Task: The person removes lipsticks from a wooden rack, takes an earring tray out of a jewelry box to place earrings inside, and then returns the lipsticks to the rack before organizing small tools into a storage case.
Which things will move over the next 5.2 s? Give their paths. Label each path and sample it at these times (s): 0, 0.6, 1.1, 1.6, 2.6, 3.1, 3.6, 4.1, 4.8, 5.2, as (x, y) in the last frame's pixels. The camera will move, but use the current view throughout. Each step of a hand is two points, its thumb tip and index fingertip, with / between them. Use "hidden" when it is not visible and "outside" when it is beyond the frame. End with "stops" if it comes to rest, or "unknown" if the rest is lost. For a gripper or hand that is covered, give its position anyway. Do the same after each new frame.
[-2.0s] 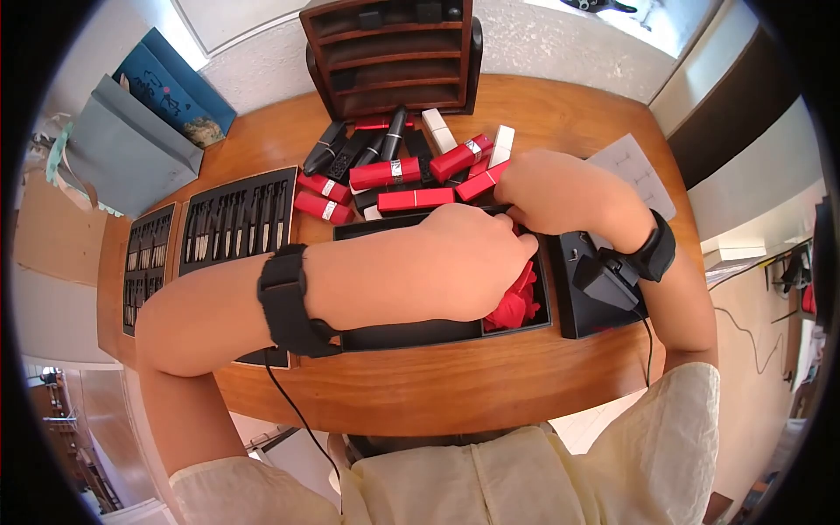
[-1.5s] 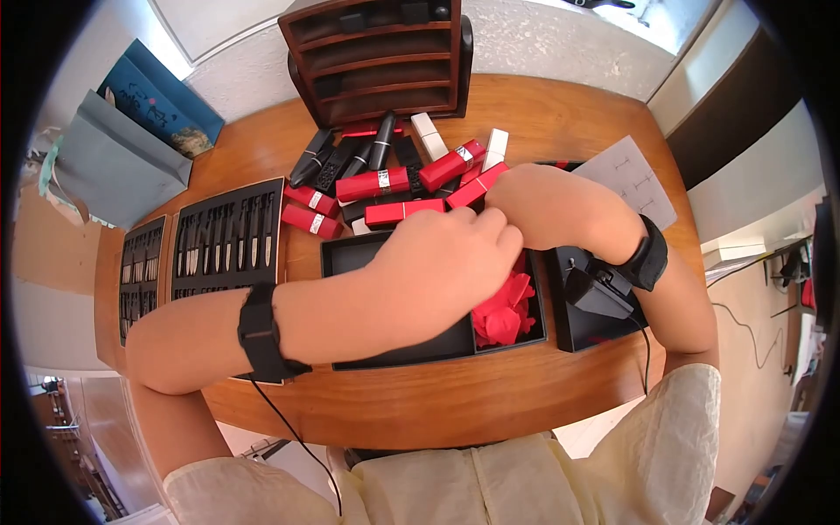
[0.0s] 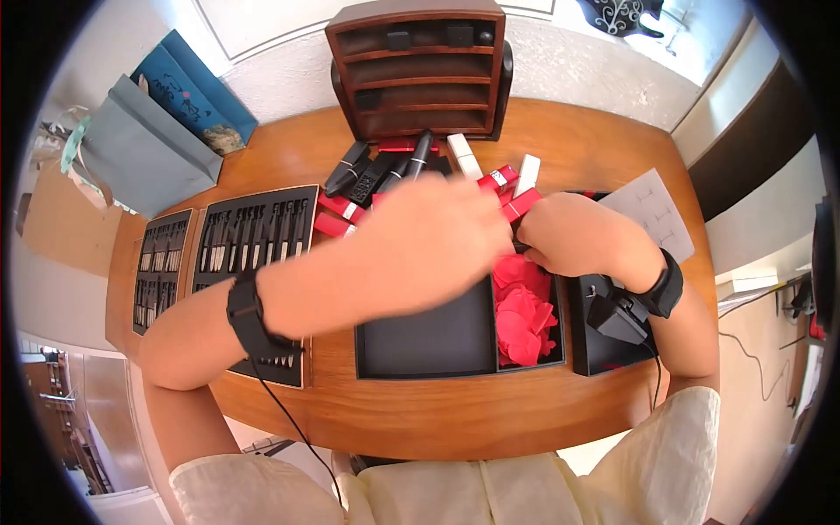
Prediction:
black square lipstick with silver band: (399, 39) (374, 81) (353, 122) (390, 190) stops
black patterned lipstick: (367, 100) hidden hidden (357, 103) (371, 162) (388, 161) stops
black patterned lipstick: (459, 35) (459, 35) hidden hidden hidden (435, 29) (444, 31) (408, 73) (360, 139) (355, 204)
left hand: (484, 253)/(481, 242) (391, 64)/(411, 31) (345, 136)/(349, 104) (345, 147)/(364, 120) (371, 178)/(356, 153) (371, 177)/(364, 163) (381, 147)/(379, 121) (452, 56)/(441, 33) (362, 155)/(354, 131) (351, 192)/(340, 189)
right hand: (537, 254)/(548, 249) (499, 128)/(497, 110) (479, 57)/(460, 36) (489, 57)/(448, 21) (503, 45)/(447, 25) (495, 50)/(438, 35) (502, 58)/(452, 44) (486, 64)/(449, 38) (498, 69)/(454, 38) (508, 63)/(468, 41)

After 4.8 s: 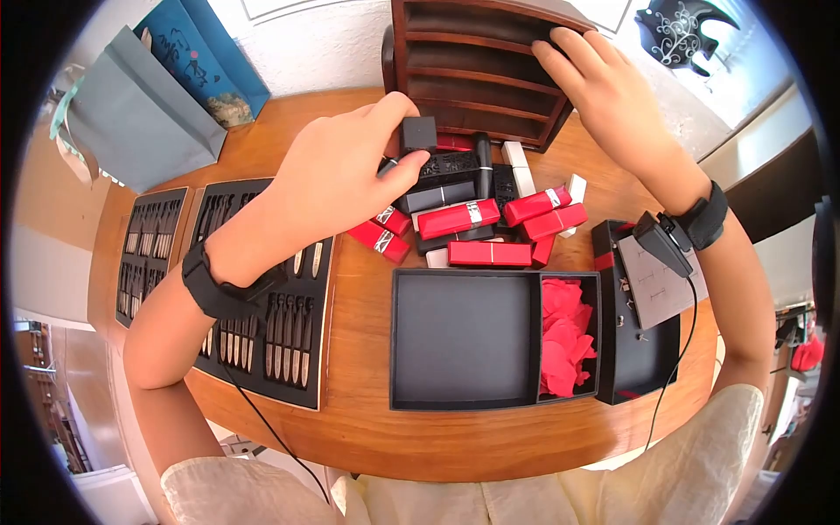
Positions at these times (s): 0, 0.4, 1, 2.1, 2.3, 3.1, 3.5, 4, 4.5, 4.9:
black patterned lipstick: (417, 134) (399, 209) (388, 234) stops
black round lipstick: hidden (564, 40) (510, 200) hidden hidden hidden hidden hidden (482, 219) (482, 219)
bunch of dark pens with white labels: hidden hidden hidden (267, 255) (267, 255) (275, 241) (279, 244) (303, 245) (428, 217) (428, 217)
bunch of dark pens with white labels: hidden hidden hidden (308, 249) (308, 249) (323, 251) (318, 248) (363, 186) (427, 234) (427, 234)
left hand: (419, 154)/(412, 123) (400, 197)/(382, 189) (366, 203)/(319, 210) (280, 219)/(278, 201) (284, 220)/(280, 199) (273, 261)/(268, 228) (273, 260)/(267, 228) (308, 220)/(317, 200) (278, 167)/(287, 159) (221, 223)/(209, 229)
right hand: (577, 85)/(540, 41) (594, 84)/(562, 50) (533, 168)/(522, 161) (334, 223)/(313, 218) (329, 228)/(300, 223) (342, 240)/(314, 239) (344, 240)/(318, 237) (389, 207)/(374, 188) (531, 189)/(530, 185) (554, 189)/(571, 187)

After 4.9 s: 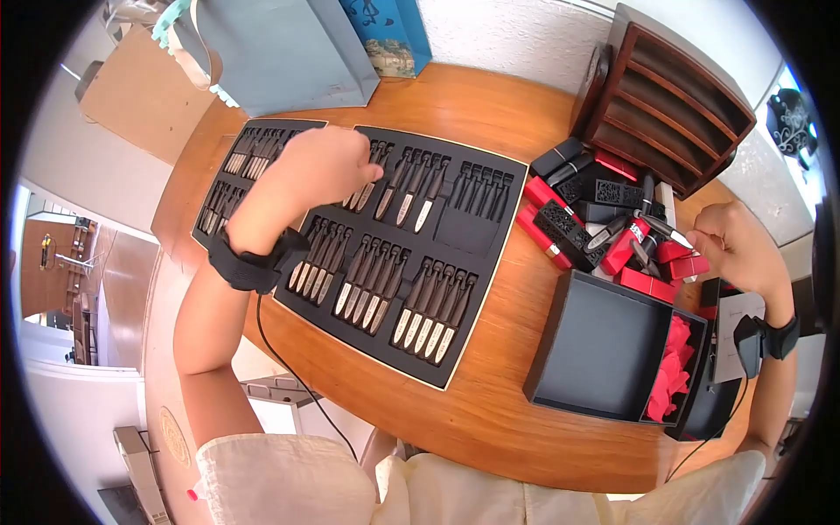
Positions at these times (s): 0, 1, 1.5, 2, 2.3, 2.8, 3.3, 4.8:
bunch of dark pens with white labels: (364, 181) (367, 166) (367, 165) (353, 146) (358, 151) (360, 160) (362, 159) (517, 339)
left hand: (380, 169)/(358, 170) (359, 194)/(328, 203) (366, 190)/(340, 198) (332, 176)/(320, 172) (328, 190)/(324, 176) (327, 197)/(316, 184) (331, 190)/(322, 181) (401, 196)/(391, 200)
right hand: (700, 241)/(711, 244) (666, 248)/(680, 248) (666, 248)/(678, 248) unknown

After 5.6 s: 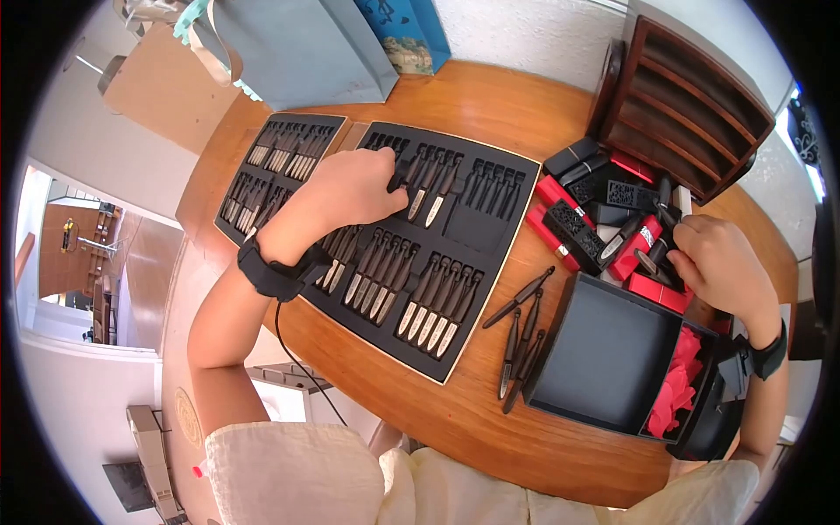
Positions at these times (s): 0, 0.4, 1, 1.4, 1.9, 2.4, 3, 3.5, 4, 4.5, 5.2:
bunch of dark pens with white labels: (427, 188) (432, 183) (437, 177) (435, 178) (438, 181) (439, 182) (535, 305) stops
bunch of dark pens with white labels: (379, 276) (379, 276) (379, 276) (379, 276) (379, 276) (379, 276) (379, 276) (379, 276) (379, 276) (379, 276) (416, 266)
left hand: (403, 194)/(379, 183) (413, 186)/(386, 184) (427, 180)/(408, 181) (421, 194)/(398, 191) (441, 199)/(409, 197) (449, 205)/(417, 213) (451, 237)/(464, 227) (372, 239)/(379, 237) (379, 240)/(376, 235) (385, 276)/(348, 268) (389, 268)/(352, 273)

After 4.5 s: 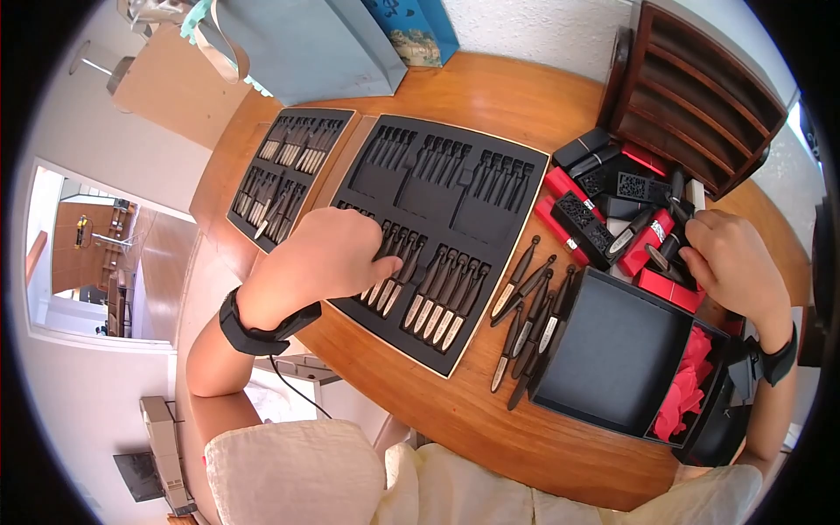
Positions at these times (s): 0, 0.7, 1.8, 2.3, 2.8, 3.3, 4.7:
bunch of dark pens with white labels: (392, 266) (402, 254) (397, 246) (390, 249) (382, 251) (383, 247) (661, 274)
left hand: (392, 268)/(355, 261) (396, 260)/(360, 265) (402, 265)/(365, 261) (387, 268)/(362, 253) (384, 271)/(358, 254) (409, 252)/(403, 250) (570, 203)/(553, 228)
right hand: (691, 254)/(700, 246) (696, 258)/(704, 251) (694, 257)/(702, 249) (694, 257)/(701, 249) (692, 256)/(701, 249) (691, 259)/(701, 250) (743, 301)/(742, 270)

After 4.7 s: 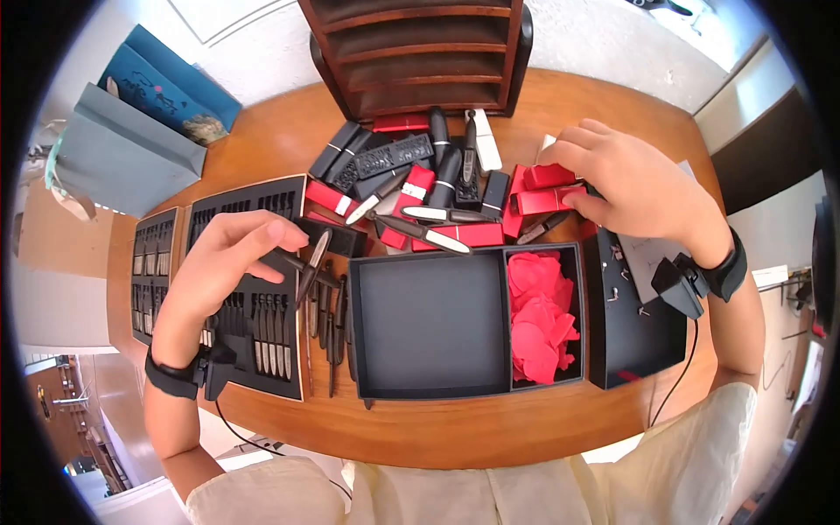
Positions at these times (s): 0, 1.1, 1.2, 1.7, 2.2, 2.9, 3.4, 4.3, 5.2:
red lipstick with silver band: (549, 176) (572, 175) stops
red square lipstick: (551, 199) (552, 217) stops
handful of red fabric petals: hidden (529, 349) (529, 349) (545, 322) (519, 361) (483, 410) stops
handful of red fabric petals: hidden hidden hidden hidden (536, 281) (527, 278) (528, 315) (484, 416) (474, 424)
left hand: (284, 221)/(303, 242) (337, 310)/(326, 312) (345, 312)/(330, 313) (352, 318)/(327, 320) (367, 319)/(329, 327) (364, 321)/(330, 327) (357, 322)/(336, 322) (359, 320)/(329, 322) (364, 320)/(333, 323)
right hand: (579, 195)/(555, 165) (545, 347)/(545, 322) (547, 347)/(545, 326) (564, 334)/(551, 318) (512, 441)/(515, 426) (565, 317)/(539, 286) (552, 303)/(544, 286) (522, 436)/(514, 426) (558, 320)/(547, 291)

